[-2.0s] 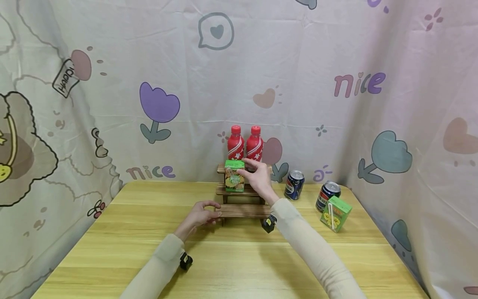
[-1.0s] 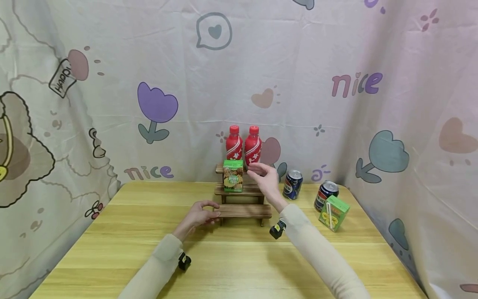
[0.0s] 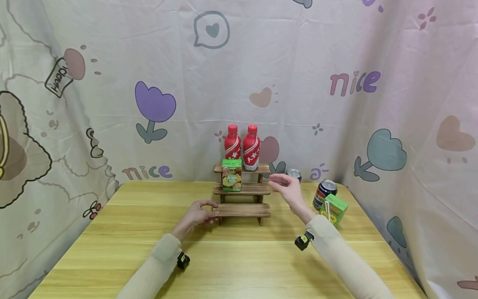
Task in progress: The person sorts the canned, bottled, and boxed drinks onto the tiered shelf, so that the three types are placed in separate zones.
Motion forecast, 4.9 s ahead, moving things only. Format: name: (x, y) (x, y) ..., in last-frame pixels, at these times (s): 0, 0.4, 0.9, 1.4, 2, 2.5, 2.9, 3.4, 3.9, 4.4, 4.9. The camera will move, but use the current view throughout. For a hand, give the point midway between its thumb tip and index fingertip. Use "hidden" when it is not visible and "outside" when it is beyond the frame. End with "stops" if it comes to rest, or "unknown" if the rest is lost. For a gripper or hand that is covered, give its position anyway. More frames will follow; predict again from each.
green and yellow drink carton with straw: (334, 211) (334, 211) (334, 211) (334, 211) (334, 211) (334, 211) (330, 212) (329, 213) (329, 212) (323, 210) (314, 204)
right hand: (265, 181) (275, 183) (287, 195) (304, 197) (325, 200) (334, 203) (333, 207) (333, 207) (334, 207) (330, 204) (321, 199)

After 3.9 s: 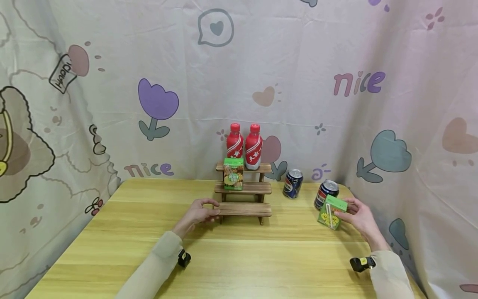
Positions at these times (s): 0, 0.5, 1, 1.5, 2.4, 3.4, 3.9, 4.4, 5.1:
green and yellow drink carton with straw: (332, 213) (326, 211) (317, 204) (306, 201) (291, 197) (272, 186) (265, 180) (258, 178) (255, 176)
right hand: (336, 208) (332, 205) (323, 199) (311, 195) (294, 188) (274, 176) (266, 171) (259, 170) (255, 165)

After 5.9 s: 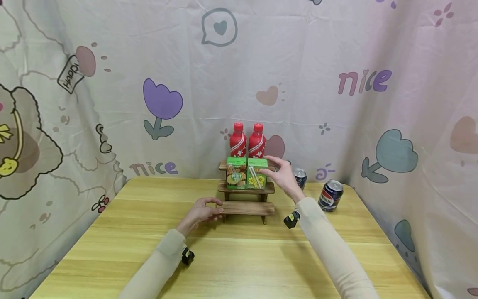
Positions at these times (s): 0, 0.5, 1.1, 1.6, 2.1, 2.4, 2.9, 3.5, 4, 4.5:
blue Pepsi can: (300, 179) (300, 179) (300, 179) (300, 179) (300, 179) (295, 183) (295, 183) (295, 183) (294, 186) (293, 190)
right hand: (257, 163) (258, 164) (265, 173) (280, 178) (294, 178) (297, 178) (296, 179) (295, 181) (294, 183) (294, 185)

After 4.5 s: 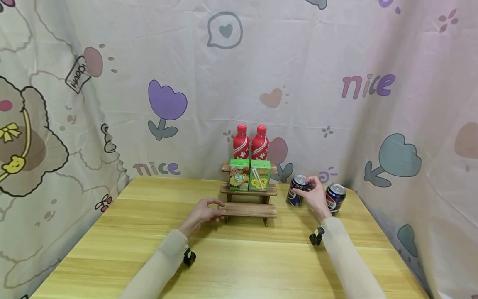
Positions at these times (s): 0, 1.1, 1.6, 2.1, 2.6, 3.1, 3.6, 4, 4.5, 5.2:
blue Pepsi can: (297, 191) (287, 196) (282, 198) (279, 199) (273, 199) (265, 200) (259, 200) (253, 199) (247, 199) (240, 199)
right hand: (296, 187) (288, 191) (282, 192) (278, 192) (270, 193) (261, 192) (255, 193) (248, 193) (241, 193) (233, 192)

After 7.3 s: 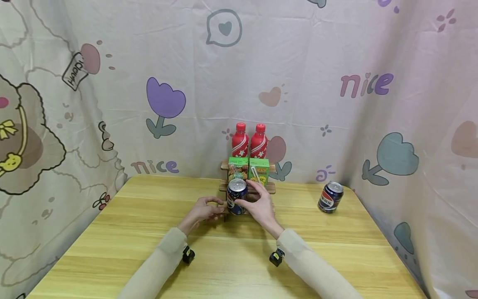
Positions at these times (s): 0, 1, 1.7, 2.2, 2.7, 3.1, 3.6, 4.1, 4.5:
right hand: (235, 190) (269, 199) (294, 193) (310, 190) (325, 187) (334, 187) (335, 190) (331, 192) (331, 192)

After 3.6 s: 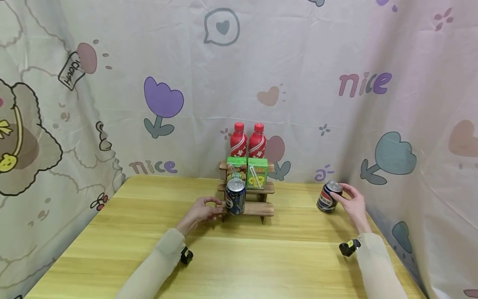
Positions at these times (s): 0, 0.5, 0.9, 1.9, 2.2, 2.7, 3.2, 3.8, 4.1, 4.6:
blue Pepsi can: (329, 197) (328, 197) (329, 197) (318, 200) (312, 200) (305, 199) (294, 199) (284, 202) (281, 200) (271, 198)
right hand: (334, 189) (330, 191) (330, 192) (320, 194) (315, 193) (306, 192) (295, 193) (283, 196) (280, 194) (270, 193)

